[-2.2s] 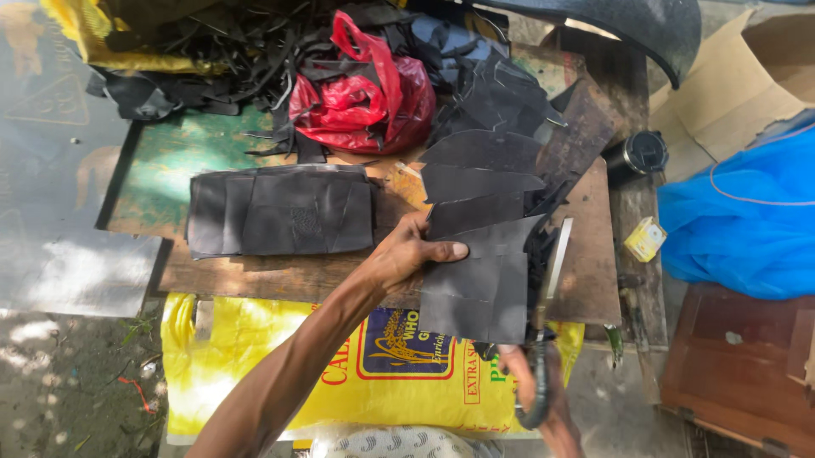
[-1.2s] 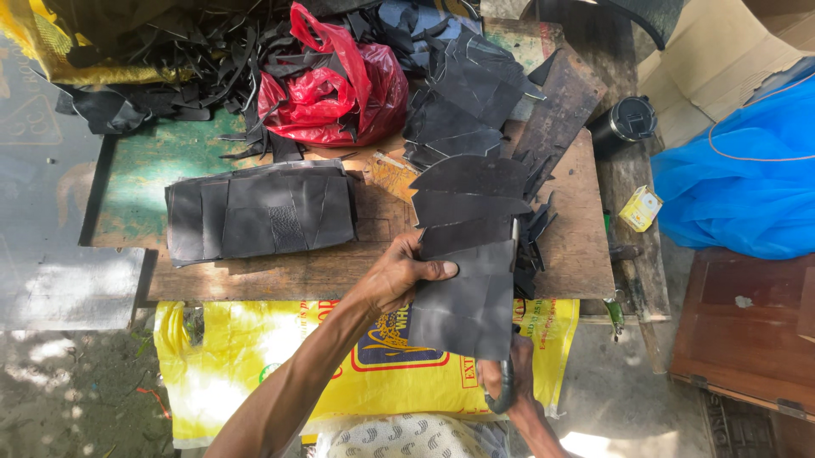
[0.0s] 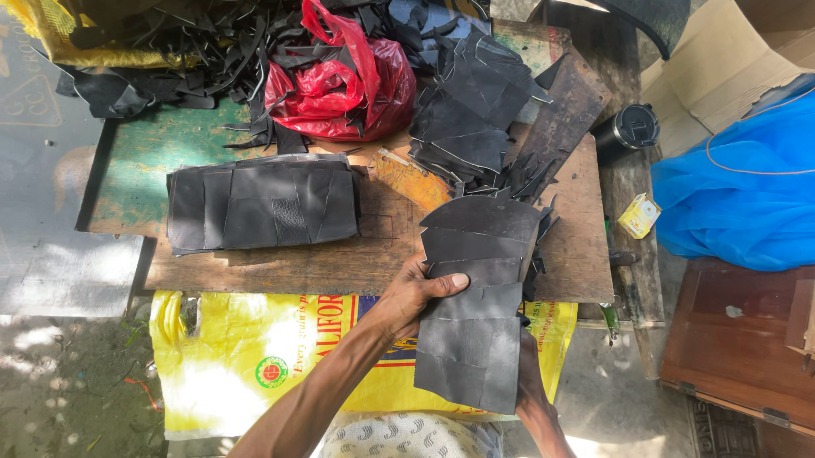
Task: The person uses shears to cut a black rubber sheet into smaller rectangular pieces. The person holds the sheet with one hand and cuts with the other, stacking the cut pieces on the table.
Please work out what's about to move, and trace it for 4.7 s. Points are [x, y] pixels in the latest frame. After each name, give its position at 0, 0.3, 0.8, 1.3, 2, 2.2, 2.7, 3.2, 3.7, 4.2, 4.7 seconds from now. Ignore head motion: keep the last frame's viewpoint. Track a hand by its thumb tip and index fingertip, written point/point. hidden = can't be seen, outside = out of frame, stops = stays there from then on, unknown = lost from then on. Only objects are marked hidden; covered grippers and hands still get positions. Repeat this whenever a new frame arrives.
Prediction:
black patched rubber sheet: [472, 302] [472, 303] [469, 304] [466, 308] [464, 325] [455, 295] [455, 236] [460, 239] [459, 209] [452, 218] [453, 221]
large black-handled shears: [523, 324] [523, 325] [521, 327] [516, 336] [517, 333] [573, 295] [576, 262] [583, 269] [522, 326] [514, 318] [518, 317]
left hand: [464, 282]/[469, 259] [465, 282]/[469, 259] [462, 283]/[464, 262] [454, 279]/[457, 255] [460, 296]/[470, 268] [457, 285]/[482, 257] [495, 332]/[500, 310] [499, 271]/[490, 242] [505, 237]/[490, 212] [502, 245]/[493, 233] [503, 248]/[493, 234]
right hand: [496, 334]/[487, 340] [505, 330]/[493, 340] [498, 338]/[493, 340] [494, 345]/[492, 359] [490, 341]/[488, 350] [548, 298]/[539, 312] [530, 271]/[536, 271] [536, 284]/[537, 289] [491, 349]/[499, 338] [483, 325]/[488, 327] [493, 333]/[492, 343]

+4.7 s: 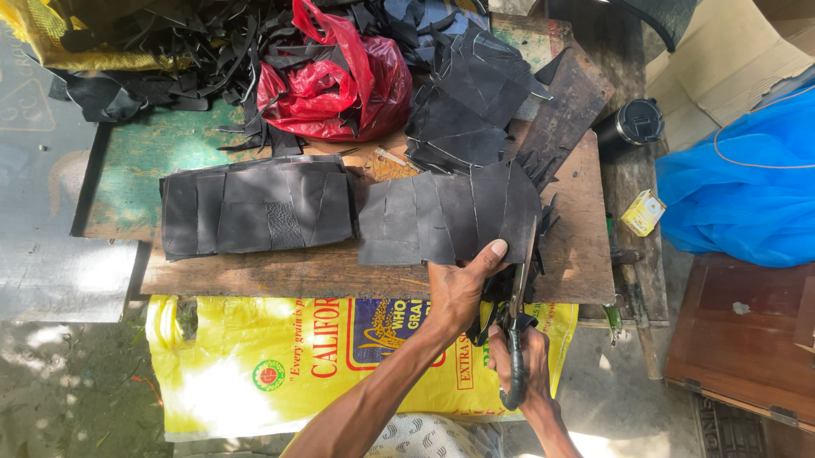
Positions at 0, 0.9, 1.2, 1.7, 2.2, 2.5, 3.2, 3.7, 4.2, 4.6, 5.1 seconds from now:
black patched rubber sheet: [451, 218] [452, 231] [456, 235] [484, 157] [442, 181] [443, 183] [474, 230] [491, 256] [491, 253] [493, 253] [482, 200]
large black-handled shears: [518, 314] [524, 313] [524, 317] [561, 300] [511, 331] [509, 329] [544, 298] [628, 257] [630, 238] [631, 240] [592, 251]
left hand: [500, 245]/[491, 231] [504, 261]/[496, 250] [506, 269]/[498, 253] [484, 236]/[486, 217] [438, 232]/[442, 219] [444, 239]/[445, 228] [476, 298]/[478, 285] [445, 238]/[457, 224] [425, 229]/[450, 217] [420, 227]/[431, 211] [413, 210]/[455, 191]
right hand: [492, 331]/[492, 340] [497, 325]/[497, 344] [495, 327]/[499, 350] [533, 307]/[526, 323] [483, 339]/[486, 358] [480, 338]/[480, 354] [504, 302]/[502, 318] [579, 276]/[588, 274] [581, 259]/[587, 259] [582, 262]/[588, 261] [549, 256]/[570, 237]

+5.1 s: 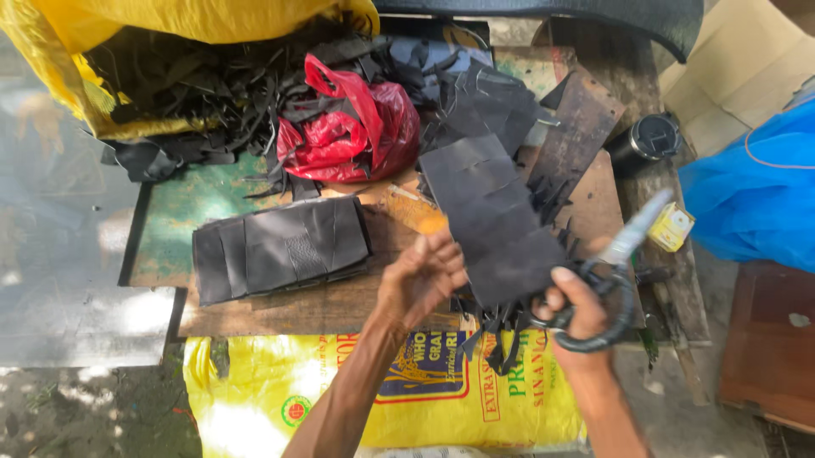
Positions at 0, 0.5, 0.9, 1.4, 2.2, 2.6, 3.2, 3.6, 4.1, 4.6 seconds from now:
black patched rubber sheet: [490, 220] [460, 206] [469, 195] [463, 194] [460, 198] [458, 198] [458, 212] [465, 207] [466, 208] [467, 213]
large black-handled shears: [607, 270] [558, 278] [522, 335] [519, 328] [520, 328] [520, 327] [518, 331] stops
left hand: [419, 236]/[462, 214] [467, 254]/[475, 217] [478, 249]/[484, 211] [473, 251]/[478, 212] [473, 253]/[478, 215] [471, 254]/[474, 218] [468, 247]/[465, 207] [475, 261]/[471, 213] [476, 265]/[477, 219] [475, 269]/[474, 223]
right hand: [562, 275]/[584, 255] [513, 302]/[516, 302] [490, 355]/[501, 350] [483, 346]/[492, 336] [496, 349]/[494, 350] [496, 348]/[494, 355] [494, 355]/[495, 365] [490, 340]/[499, 339] [499, 345]/[502, 361] [498, 350]/[504, 370]

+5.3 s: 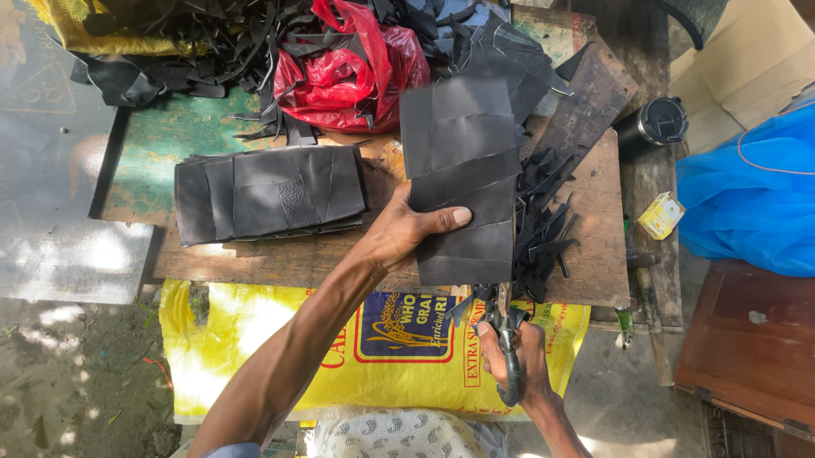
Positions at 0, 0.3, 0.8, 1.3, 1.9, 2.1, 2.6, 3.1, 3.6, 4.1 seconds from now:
black patched rubber sheet: [461, 182] [476, 205] [477, 203] [476, 204] [468, 207] [469, 210] [472, 223] [476, 235] [476, 237] [468, 238]
left hand: [467, 216]/[465, 188] [476, 240]/[468, 210] [476, 241]/[465, 210] [477, 243]/[471, 216] [458, 217]/[465, 196] [464, 221]/[471, 191] [464, 231]/[468, 195] [470, 245]/[476, 217] [469, 245]/[474, 218] [465, 228]/[469, 202]
right hand: [481, 328]/[486, 345] [483, 321]/[483, 327] [490, 321]/[491, 333] [490, 322]/[490, 338] [485, 326]/[491, 347] [482, 325]/[488, 349] [488, 334]/[486, 345] [488, 325]/[492, 333] [489, 329]/[490, 343] [486, 337]/[486, 343]

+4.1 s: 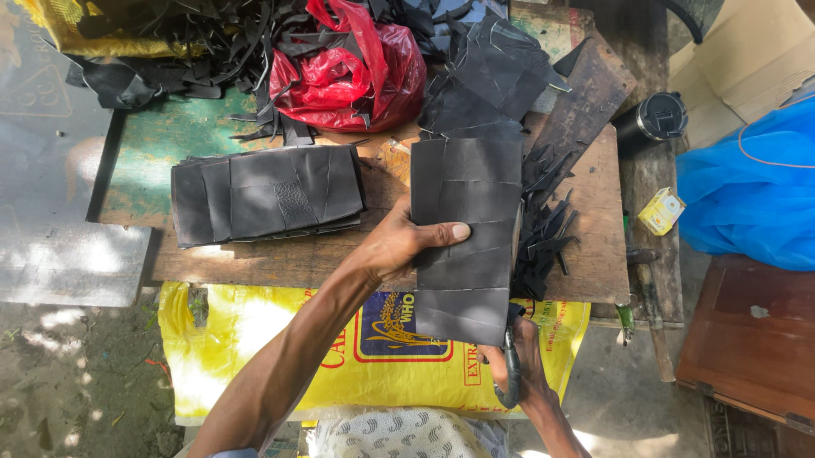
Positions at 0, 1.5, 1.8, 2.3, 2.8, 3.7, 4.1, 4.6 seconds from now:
black patched rubber sheet: [465, 240] [464, 248] [461, 255] [460, 266] [466, 272] [465, 266] [463, 267] [457, 275]
left hand: [461, 231]/[466, 205] [454, 242]/[462, 212] [456, 234]/[460, 201] [462, 235]/[467, 206] [458, 245]/[471, 220] [454, 242]/[466, 222] [461, 238]/[466, 215] [470, 220]/[469, 201]
right hand: [484, 339]/[485, 345] [485, 350]/[492, 354] [482, 350]/[487, 353] [487, 346]/[494, 353] [487, 357]/[509, 320] [498, 342]/[497, 354] [503, 343]/[494, 347] [489, 349]/[486, 357]

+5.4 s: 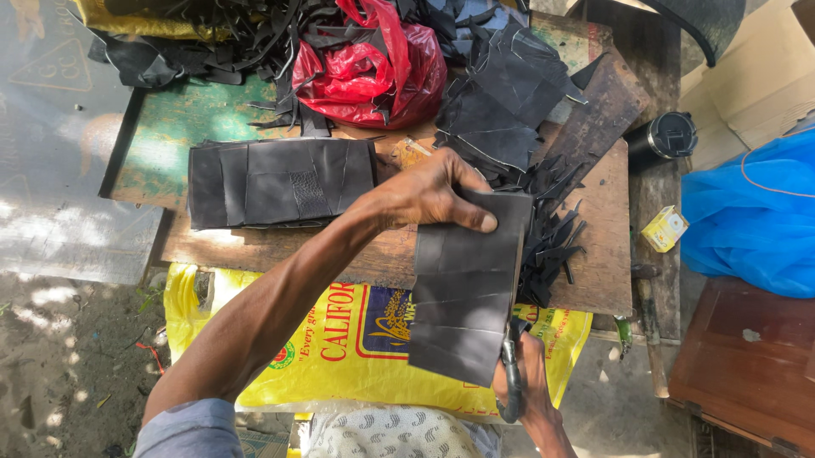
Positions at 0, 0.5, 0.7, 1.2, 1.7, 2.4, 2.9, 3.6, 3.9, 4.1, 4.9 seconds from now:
black patched rubber sheet: [467, 285] [473, 295] [474, 296] [470, 297] [464, 296] [463, 308] [464, 308] [451, 302] [340, 191] [292, 174] [293, 179]
large black-handled shears: [512, 331] [517, 330] [517, 330] [516, 333] [509, 330] [511, 330] [512, 330] [513, 322] [543, 307] [528, 286] [522, 291]
left hand: [492, 230]/[496, 219] [496, 229]/[494, 228] [496, 231]/[494, 228] [494, 236]/[483, 239] [491, 231]/[495, 225] [494, 247]/[499, 241] [494, 247]/[496, 244] [487, 253]/[490, 246] [247, 150]/[255, 136] [214, 184]/[207, 152] [326, 232]/[337, 120]
right hand: [506, 350]/[508, 360] [517, 353]/[517, 328] [519, 354]/[519, 333] [512, 353]/[513, 360] [507, 352]/[510, 361] [507, 344]/[508, 352] [507, 347]/[511, 357] [493, 340]/[492, 358] [521, 322]/[519, 339] [503, 307]/[503, 319] [497, 311]/[501, 325]

